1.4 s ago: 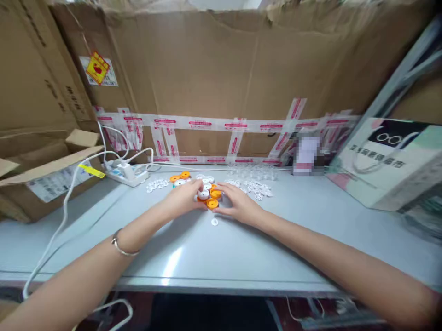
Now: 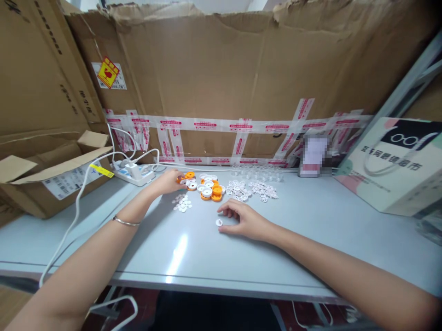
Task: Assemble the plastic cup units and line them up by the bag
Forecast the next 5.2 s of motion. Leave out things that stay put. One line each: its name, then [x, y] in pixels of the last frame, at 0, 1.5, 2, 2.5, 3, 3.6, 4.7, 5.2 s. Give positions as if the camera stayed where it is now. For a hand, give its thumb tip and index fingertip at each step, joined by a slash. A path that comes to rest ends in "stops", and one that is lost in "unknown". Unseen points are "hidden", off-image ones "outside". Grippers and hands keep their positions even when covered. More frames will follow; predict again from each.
white round plastic base: hidden hidden [222, 205] [222, 216] [221, 218] [221, 219] [219, 218] [217, 217]
left hand: [187, 186]/[185, 180] [198, 181]/[198, 183] [215, 207]/[217, 210] [213, 215]/[217, 220] [212, 215]/[216, 221] [212, 218]/[217, 223] [160, 196]/[160, 196] [163, 198]/[162, 200]

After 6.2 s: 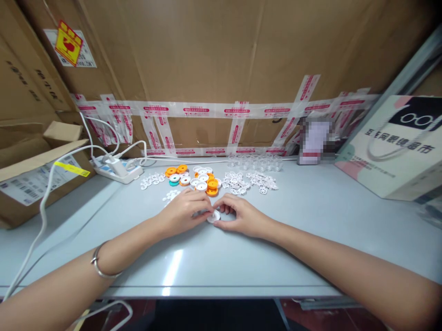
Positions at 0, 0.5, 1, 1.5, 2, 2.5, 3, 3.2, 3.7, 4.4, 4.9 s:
white round plastic base: [215, 216] [212, 215] [213, 215] [213, 215] [212, 215] [212, 217] [210, 217] [210, 216] [211, 214] [209, 215] [208, 210]
left hand: [210, 212]/[211, 216] [207, 213]/[210, 215] [207, 219]/[211, 218] [206, 219]/[214, 218] [205, 221]/[214, 221] [205, 222]/[212, 225] [203, 220]/[213, 223] [203, 222]/[214, 223] [202, 222]/[211, 222] [177, 187]/[181, 186] [161, 205]/[162, 202]
right hand: [216, 223]/[213, 213] [215, 225]/[214, 208] [215, 220]/[213, 213] [216, 221]/[210, 214] [216, 221]/[209, 220] [215, 222]/[210, 221] [216, 221]/[207, 221] [215, 222]/[208, 221] [215, 219]/[209, 219] [213, 223]/[210, 213] [212, 221]/[208, 205]

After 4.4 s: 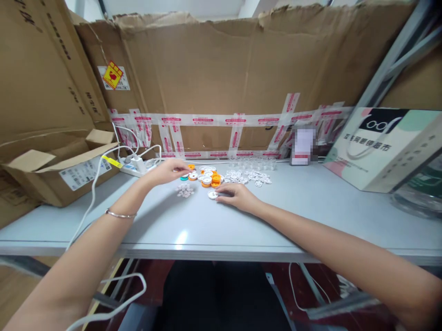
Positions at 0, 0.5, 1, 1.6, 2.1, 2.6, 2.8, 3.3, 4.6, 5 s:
left hand: [190, 174]/[192, 175] [177, 189]/[177, 188] [177, 188]/[178, 190] [209, 195]/[212, 200] [203, 199]/[212, 202] [191, 180]/[193, 180] [186, 187]/[187, 187] [187, 191]/[188, 192] [209, 198]/[211, 191] [210, 201]/[212, 197]

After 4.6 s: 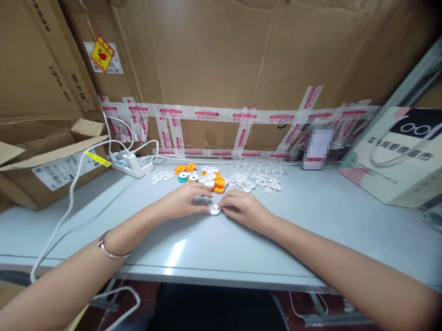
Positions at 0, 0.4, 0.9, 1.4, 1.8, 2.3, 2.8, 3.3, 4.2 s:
orange round plastic cap: [220, 182] [220, 182] [220, 182] [220, 182] [220, 182] [220, 182] [224, 177] [218, 192] [210, 200]
left hand: [212, 211]/[215, 201] [213, 214]/[215, 208] [213, 214]/[214, 208] [214, 215]/[213, 209] [205, 185]/[210, 181] [208, 186]/[213, 183] [210, 184]/[216, 180] [214, 190]/[215, 191] [208, 204]/[207, 205]
right hand: [223, 208]/[218, 210] [222, 210]/[216, 212] [223, 212]/[217, 214] [224, 210]/[217, 212] [229, 195]/[222, 196] [229, 189]/[223, 183] [227, 182]/[229, 182] [223, 191]/[223, 193] [215, 217]/[216, 196]

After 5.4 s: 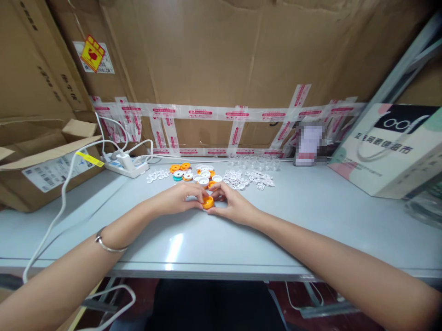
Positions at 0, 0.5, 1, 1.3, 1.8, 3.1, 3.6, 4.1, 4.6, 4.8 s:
white round plastic base: [209, 207] hidden hidden hidden hidden [214, 191] [215, 192] [216, 192] [214, 196] [214, 195]
orange round plastic cap: [208, 202] [209, 203] [209, 204] [209, 205] [208, 203] [208, 190] [210, 191] stops
left hand: [206, 207]/[202, 209] [201, 204]/[213, 211] [203, 206]/[212, 212] [203, 206]/[209, 213] [204, 205]/[210, 211] [208, 197]/[217, 179] [209, 198]/[220, 184] [210, 197]/[219, 185] stops
right hand: [209, 213]/[211, 192] [210, 215]/[210, 193] [211, 214]/[210, 194] [211, 213]/[211, 195] [212, 212]/[212, 194] [216, 190]/[210, 191] stops

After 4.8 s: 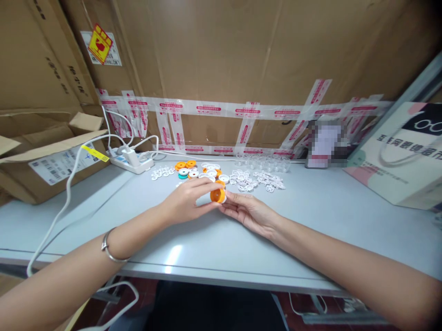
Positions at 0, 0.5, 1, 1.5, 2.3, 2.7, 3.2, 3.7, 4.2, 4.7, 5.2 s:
white round plastic base: [223, 198] [223, 196] [228, 197] [229, 199] [229, 200] [228, 200] [228, 193] [229, 195] [224, 195] [225, 199] [222, 210]
orange round plastic cap: [218, 195] [218, 193] [222, 195] [223, 198] [222, 198] [222, 198] [222, 191] [223, 193] [217, 184] [205, 198] hidden
left hand: [219, 202]/[227, 189] [219, 202]/[228, 188] [222, 205]/[230, 189] [220, 201]/[232, 195] [224, 206]/[229, 192] [223, 203]/[230, 196] [224, 200]/[230, 183] [224, 201]/[230, 187] [217, 190]/[223, 179] [215, 206]/[221, 193] [221, 217]/[226, 209]
right hand: [225, 193]/[220, 194] [227, 194]/[222, 193] [230, 192]/[225, 192] [230, 192]/[225, 194] [229, 194]/[225, 197] [228, 192]/[227, 195] [231, 190]/[228, 191] [232, 189]/[225, 189] [229, 192]/[222, 191] [229, 195]/[222, 198] [224, 204]/[222, 209]

